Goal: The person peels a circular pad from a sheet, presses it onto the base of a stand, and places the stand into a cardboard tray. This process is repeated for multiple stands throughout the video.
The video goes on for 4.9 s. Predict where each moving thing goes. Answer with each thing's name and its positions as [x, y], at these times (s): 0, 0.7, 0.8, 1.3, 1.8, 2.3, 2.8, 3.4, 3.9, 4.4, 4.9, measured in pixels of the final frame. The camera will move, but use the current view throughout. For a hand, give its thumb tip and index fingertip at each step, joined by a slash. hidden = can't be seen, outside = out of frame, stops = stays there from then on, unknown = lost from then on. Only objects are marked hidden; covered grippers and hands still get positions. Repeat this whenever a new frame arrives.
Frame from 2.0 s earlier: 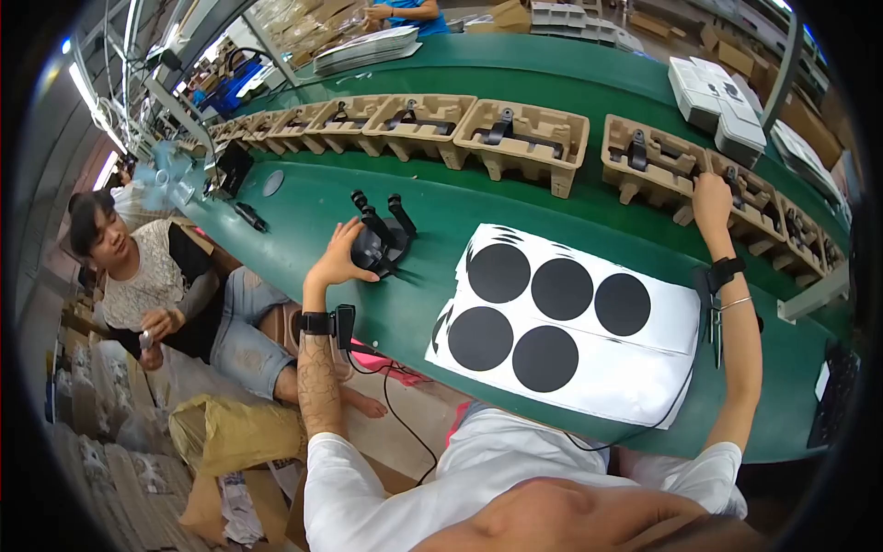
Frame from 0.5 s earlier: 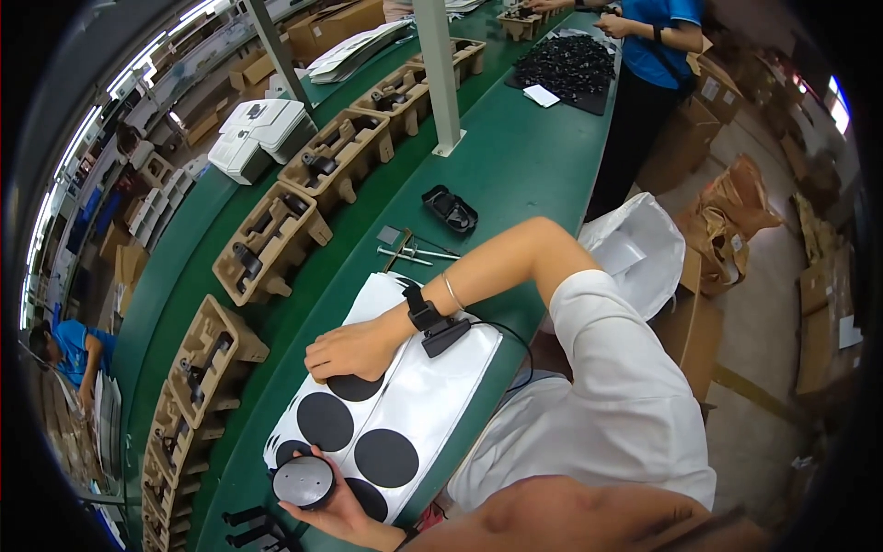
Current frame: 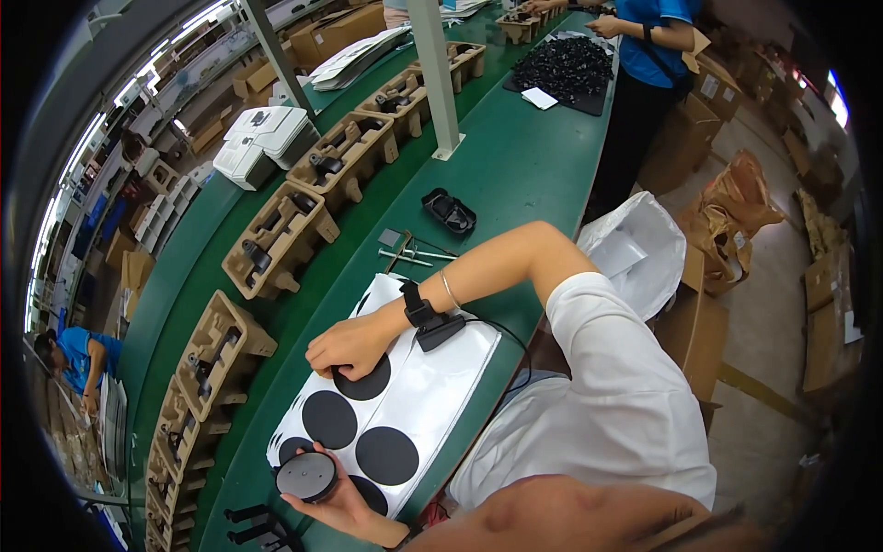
black stand with round base: [306, 476] [297, 479] [294, 475] [327, 448] [329, 441] [325, 470] [336, 505] [320, 483] [304, 437] hidden hidden
black circular pad: [362, 375] [378, 358] [395, 341] [319, 431] [308, 463] [271, 515] outside [269, 545] [248, 507] hidden hidden
left hand: [279, 489]/[288, 461] [271, 495]/[280, 465] [268, 489]/[277, 460] [299, 475]/[297, 414] [299, 478]/[305, 400] [328, 508]/[303, 428] [358, 544]/[295, 475] [336, 498]/[295, 474] [343, 480]/[315, 468] outside [276, 544]/[230, 525]
right hand: [344, 373]/[336, 375] [419, 314]/[414, 308] [438, 295]/[439, 289] [403, 394]/[406, 371] [385, 413]/[391, 400] [381, 443]/[386, 428] [376, 480]/[384, 452] [375, 476]/[344, 456] [343, 408]/[311, 387] [236, 255]/[237, 248] [243, 364]/[242, 341]

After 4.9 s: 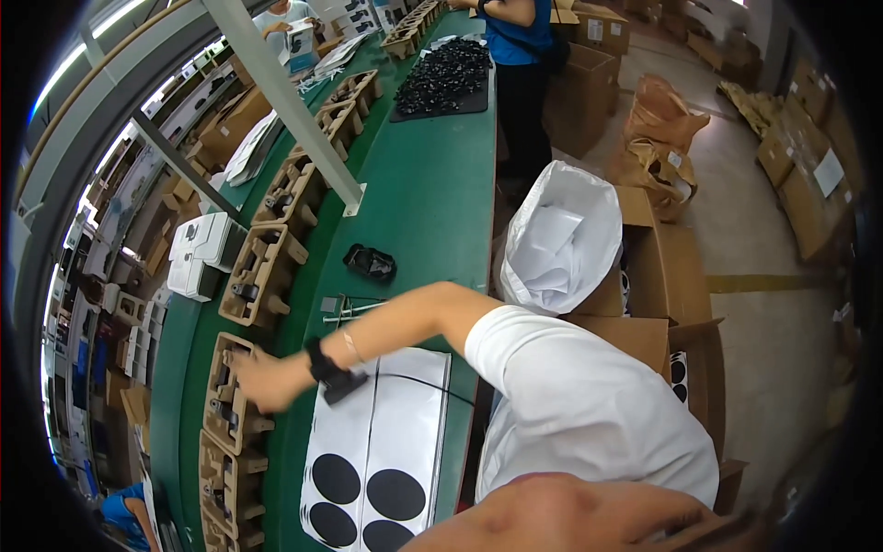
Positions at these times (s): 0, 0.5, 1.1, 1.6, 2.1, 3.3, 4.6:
black stand with round base: hidden hidden [353, 538] outside [298, 547] outside [202, 409]
black circular pad: [396, 494] [396, 494] [389, 506] [373, 503] [329, 500] [338, 542] [201, 406]
left hand: outside outside [364, 534]/outside outside outside/[296, 516] outside/[310, 535] outside
right hand: [265, 409]/[258, 392] [409, 522]/[391, 522] [387, 511]/[370, 513] [355, 496]/[349, 495] [342, 477]/[340, 466] [355, 509]/[359, 496] [187, 393]/[183, 381]

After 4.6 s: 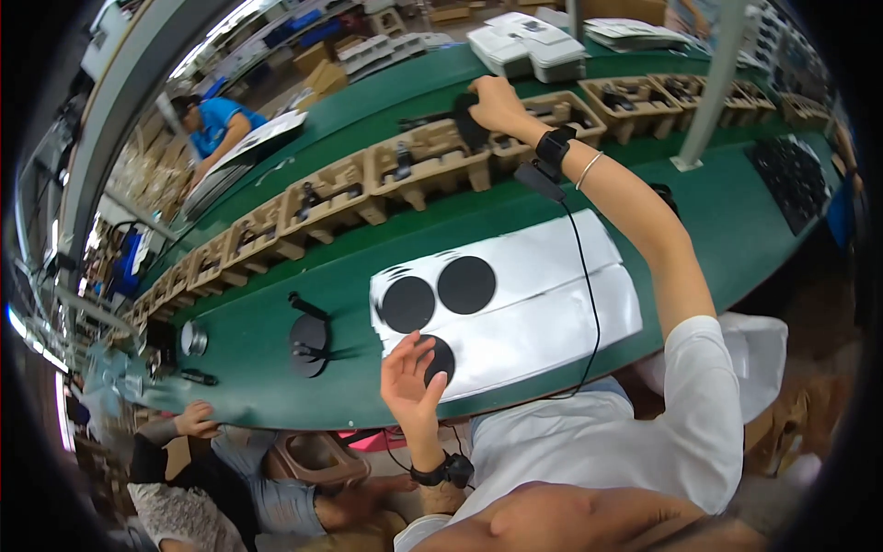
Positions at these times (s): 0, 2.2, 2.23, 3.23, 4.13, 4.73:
black stand with round base: [309, 333] [309, 333] [309, 333] [309, 333] [301, 314] [224, 351]
black circular pad: [466, 284] [487, 227] [488, 226] [481, 223] [589, 237] [547, 338]
left hand: [442, 374]/[407, 341] [465, 258]/[419, 250] [465, 258]/[420, 249] [446, 258]/[408, 248] [295, 341]/[269, 314] [261, 360]/[237, 333]
right hand: [473, 102]/[478, 93] [483, 214]/[448, 213] [484, 212]/[452, 211] [476, 199]/[464, 196] [618, 226]/[615, 218] [566, 323]/[567, 318]

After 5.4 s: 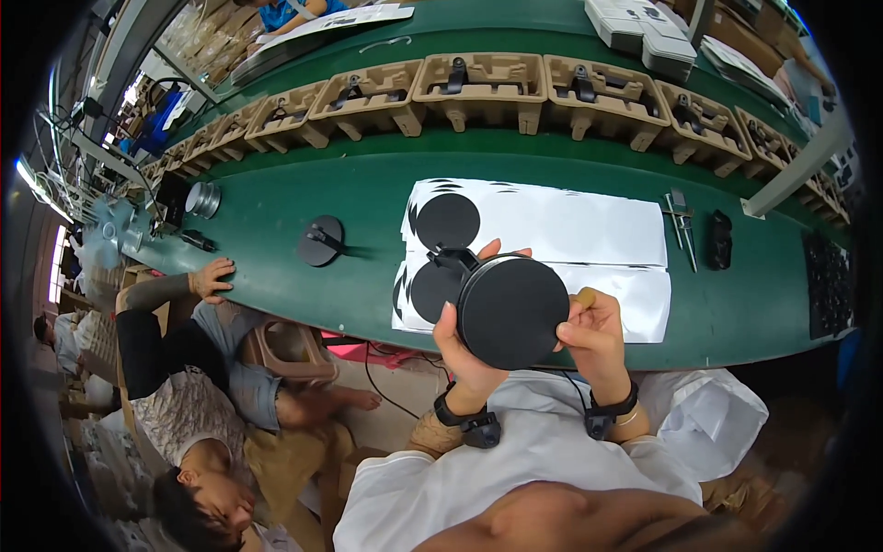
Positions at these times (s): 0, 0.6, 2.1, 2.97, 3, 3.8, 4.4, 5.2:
black stand with round base: [494, 301] [515, 294] [585, 135] [572, 67] [568, 69] hidden hidden hidden
black circular pad: [513, 312] [532, 305] [590, 137] hidden hidden hidden hidden hidden
black circular pad: [447, 222] [447, 222] [447, 222] [447, 222] [447, 222] [434, 166] [424, 185] [405, 218]
white backing sheet: [541, 228] [541, 228] [541, 228] [541, 228] [541, 228] [541, 228] [510, 151] [681, 228]
left hand: [440, 301]/[490, 244] [472, 308]/[512, 239] [599, 157]/[548, 127] [466, 270]/[445, 233] [465, 272]/[442, 235] [491, 185]/[459, 178] [485, 156]/[474, 143] [321, 217]/[322, 225]

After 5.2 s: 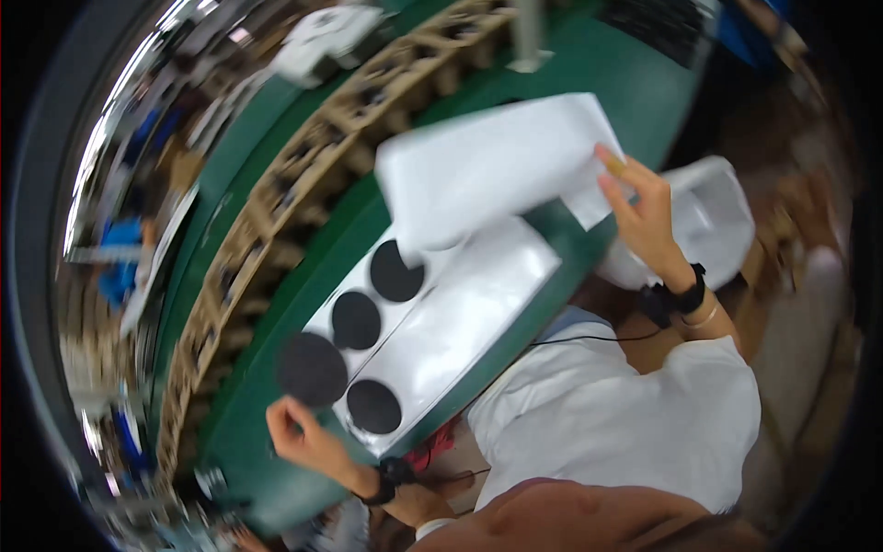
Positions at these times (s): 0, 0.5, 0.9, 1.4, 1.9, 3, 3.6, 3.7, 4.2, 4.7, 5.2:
black stand with round base: [258, 419] [258, 419] [258, 419] [258, 419] [267, 430] [290, 426] [284, 435] [274, 442] [263, 440] hidden hidden
black circular pad: [312, 368] [339, 362] [384, 336] [414, 287] [416, 326] [371, 381] [363, 388] [357, 400] [333, 399] hidden hidden
left hand: [289, 396]/[295, 400] [311, 391]/[321, 394] [356, 365]/[366, 366] [314, 419]/[274, 425] [292, 429]/[285, 385] [342, 416]/[330, 354] [366, 425]/[323, 379] [349, 431]/[314, 381] [344, 443]/[307, 375] [296, 511]/[258, 490] [315, 488]/[283, 453]
right hand: [612, 182]/[607, 151] [658, 276]/[670, 274] [475, 332]/[463, 322] [452, 271]/[440, 270] [442, 305]/[436, 287] [404, 355]/[400, 346] [384, 364]/[388, 354] [384, 369]/[387, 348] [384, 400]/[356, 404] [269, 124]/[268, 109] [303, 164]/[313, 133]

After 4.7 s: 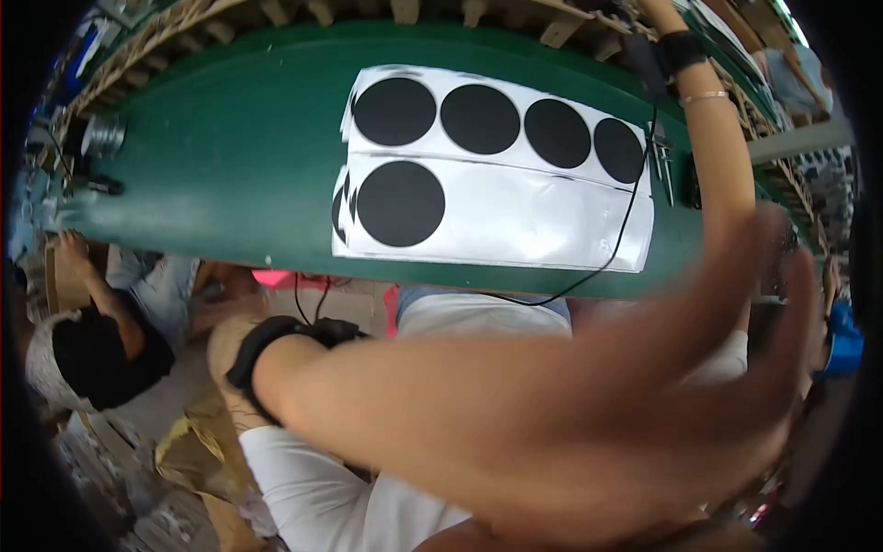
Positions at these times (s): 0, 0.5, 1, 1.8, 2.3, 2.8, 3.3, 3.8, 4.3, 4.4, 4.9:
black circular pad: [618, 149] [618, 149] [618, 149] [618, 149] [618, 149] [618, 149] [669, 190] [679, 188] [704, 197] [692, 216] [625, 213]
left hand: [646, 365]/[698, 323] [647, 335]/[690, 284] [564, 418]/[603, 367] [752, 318]/[777, 273] [802, 319]/[809, 292] [741, 348]/[742, 323] [501, 195]/[514, 143] [502, 188]/[509, 141] [494, 192]/[501, 140] [483, 195]/[490, 140] [469, 189]/[479, 140]
right hand: outside [582, 10]/[604, 7] [626, 78]/[628, 42] [633, 149]/[613, 132] [646, 145]/[625, 127] [656, 154]/[638, 133] [622, 171]/[609, 151] [627, 168]/[620, 153] [658, 213]/[663, 202] [666, 239]/[673, 229] [580, 223]/[596, 225]

